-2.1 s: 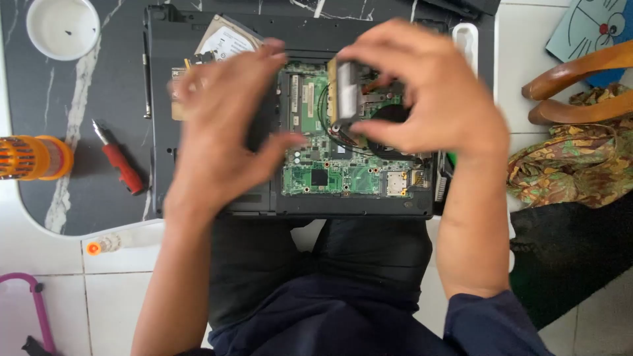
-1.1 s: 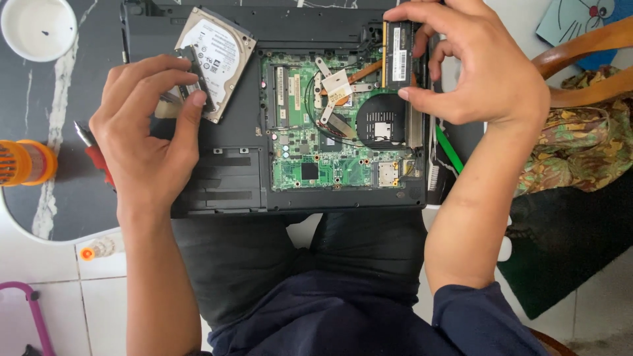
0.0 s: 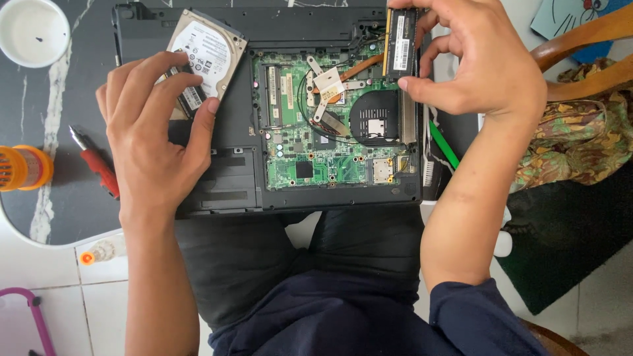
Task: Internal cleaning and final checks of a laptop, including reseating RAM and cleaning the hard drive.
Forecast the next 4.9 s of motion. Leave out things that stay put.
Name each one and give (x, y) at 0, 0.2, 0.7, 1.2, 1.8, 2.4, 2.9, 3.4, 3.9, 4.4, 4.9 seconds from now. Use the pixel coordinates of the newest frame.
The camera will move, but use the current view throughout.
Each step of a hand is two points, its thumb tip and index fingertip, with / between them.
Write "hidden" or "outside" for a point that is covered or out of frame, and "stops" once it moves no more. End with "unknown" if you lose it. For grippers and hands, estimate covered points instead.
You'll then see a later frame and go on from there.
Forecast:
black RAM module with white label: (400, 44) (402, 41) (402, 43) (402, 43) (403, 45) (384, 58) (374, 57) (373, 56) (374, 57) (330, 79) (297, 98)
black RAM module with white label: (188, 91) (183, 84) (183, 84) (183, 84) (183, 84) (183, 84) (172, 89) (174, 89) (181, 89) (183, 99) (187, 102)
thin black antenna cable: (315, 130) (315, 130) (328, 135) (331, 137) (334, 139) (318, 129) stops
left hand: (215, 102)/(201, 84) (269, 118)/(260, 98) (315, 124)/(311, 80) (323, 112)/(316, 111) (329, 123)/(318, 106) (226, 121)/(196, 67) (208, 129)/(172, 65) (202, 124)/(173, 68) (206, 126)/(173, 72) (210, 132)/(177, 80) (212, 136)/(182, 84)
right hand: (409, 85)/(394, 7) (409, 81)/(396, 3) (408, 83)/(396, 8) (409, 84)/(398, 6) (408, 88)/(396, 11) (398, 101)/(381, 22) (393, 97)/(375, 30) (393, 98)/(376, 33) (394, 99)/(377, 34) (350, 111)/(326, 59) (315, 134)/(300, 81)

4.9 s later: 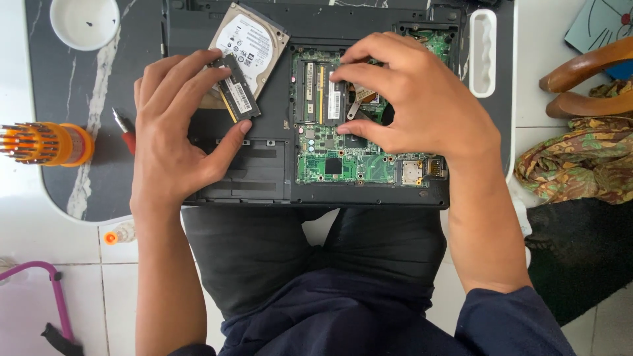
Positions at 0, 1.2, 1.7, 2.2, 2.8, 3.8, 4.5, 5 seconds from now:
left hand: (249, 126)/(229, 74) (252, 128)/(230, 76) (249, 129)/(230, 76) (251, 128)/(232, 76) (250, 128)/(231, 75) (250, 129)/(231, 76) (251, 129)/(232, 75) (312, 140)/(314, 59)
right hand: (346, 131)/(338, 78) (345, 124)/(335, 78) (343, 124)/(335, 80) (340, 124)/(333, 85) (345, 121)/(332, 82) (333, 126)/(338, 69) (334, 122)/(334, 82) (327, 131)/(348, 73)

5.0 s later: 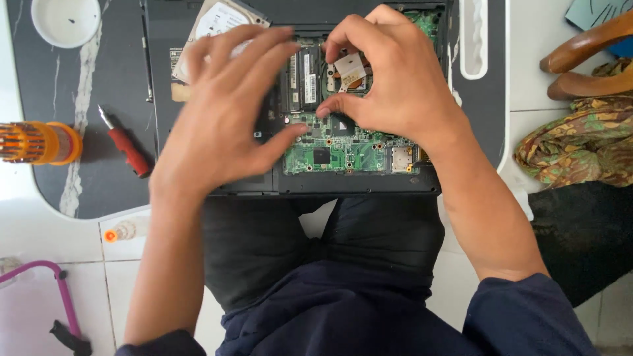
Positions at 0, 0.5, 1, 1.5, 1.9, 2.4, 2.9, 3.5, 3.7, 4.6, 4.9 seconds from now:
black RAM module with white label: (309, 79) (313, 80) (312, 79) (314, 83) (314, 85) (314, 86) (319, 67) stops
thin black antenna cable: (334, 115) (336, 116) (339, 116) (339, 119) (339, 120) (341, 120) (347, 119) (347, 115) (348, 114) (346, 116) (343, 115)
left hand: (300, 130)/(294, 45) (304, 117)/(321, 28) (307, 117)/(323, 32) (308, 118)/(322, 43) (312, 115)/(324, 52) (312, 120)/(330, 72) (323, 115)/(334, 95) (327, 112)/(335, 102) (328, 112)/(338, 98) (326, 113)/(336, 104) (327, 114)/(335, 104)
right hand: (316, 120)/(333, 59) (340, 99)/(330, 51) (350, 96)/(339, 89) (353, 138)/(355, 121) (351, 127)/(356, 125) (364, 128)/(364, 125) (374, 128)/(375, 128) (385, 136)/(358, 124) (386, 136)/(358, 123) (368, 126)/(352, 119) (369, 122)/(355, 120)

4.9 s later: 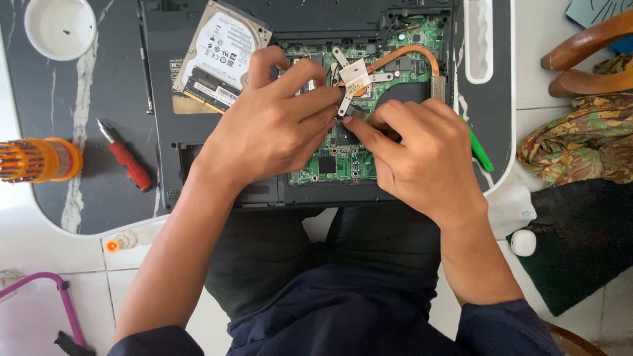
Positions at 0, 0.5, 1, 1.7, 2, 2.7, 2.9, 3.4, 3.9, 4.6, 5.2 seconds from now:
black RAM module with white label: (310, 85) (310, 85) (310, 85) (313, 91) (317, 91) (260, 87) (251, 71) stops
left hand: (324, 116)/(332, 106) (327, 115)/(331, 107) (318, 121)/(328, 54) (315, 127)/(336, 59) (316, 131)/(340, 55) (280, 128)/(284, 63) (321, 129)/(337, 106) (323, 107)/(324, 102) (323, 118)/(320, 114) (327, 115)/(328, 113) (324, 120)/(328, 111)

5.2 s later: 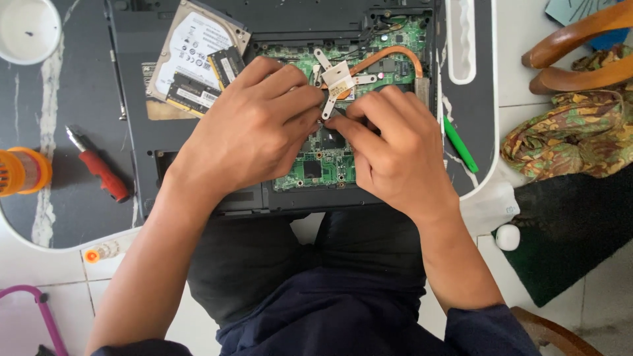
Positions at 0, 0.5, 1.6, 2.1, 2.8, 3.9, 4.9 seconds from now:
thin black antenna cable: (322, 121) (323, 120) (334, 127) (333, 124) (348, 134) (368, 139) (376, 138)
left hand: (309, 121)/(313, 113) (312, 118)/(316, 105) (311, 106)/(308, 90) (311, 95)/(304, 72) (333, 141)/(339, 135) (352, 160)/(366, 137) (356, 168)/(369, 135)
right hand: (344, 124)/(334, 122) (349, 122)/(334, 123) (361, 145)/(352, 143) (365, 143)/(343, 133) (379, 149)/(365, 142) (379, 148)/(378, 141) (392, 152)/(383, 144)

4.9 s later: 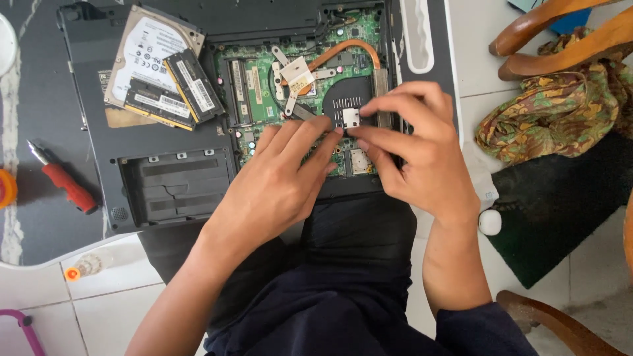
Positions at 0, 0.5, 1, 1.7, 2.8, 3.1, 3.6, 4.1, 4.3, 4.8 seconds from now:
black RAM module with white label: (194, 86) (194, 86) (194, 86) (194, 86) (185, 92) (238, 94) (262, 78) (331, 12) (338, 12) (348, 20)
thin black antenna cable: (343, 133) (344, 136) (342, 137) (342, 139) (303, 133) stops
left hand: (327, 165)/(336, 130) (349, 179)/(334, 139) (355, 190)/(333, 130) (348, 191)/(331, 136) (201, 131)/(159, 36) (245, 140)/(216, 22) (234, 121)/(154, 41) (211, 119)/(161, 63) (206, 117)/(162, 62) (197, 125)/(145, 70)
right hand: (363, 146)/(352, 138) (361, 148)/(349, 130) (347, 153)/(340, 129) (348, 151)/(341, 132) (266, 100)/(206, 28) (270, 128)/(231, 64) (286, 117)/(265, 66) (346, 56)/(336, 1) (358, 52)/outside (359, 65)/outside

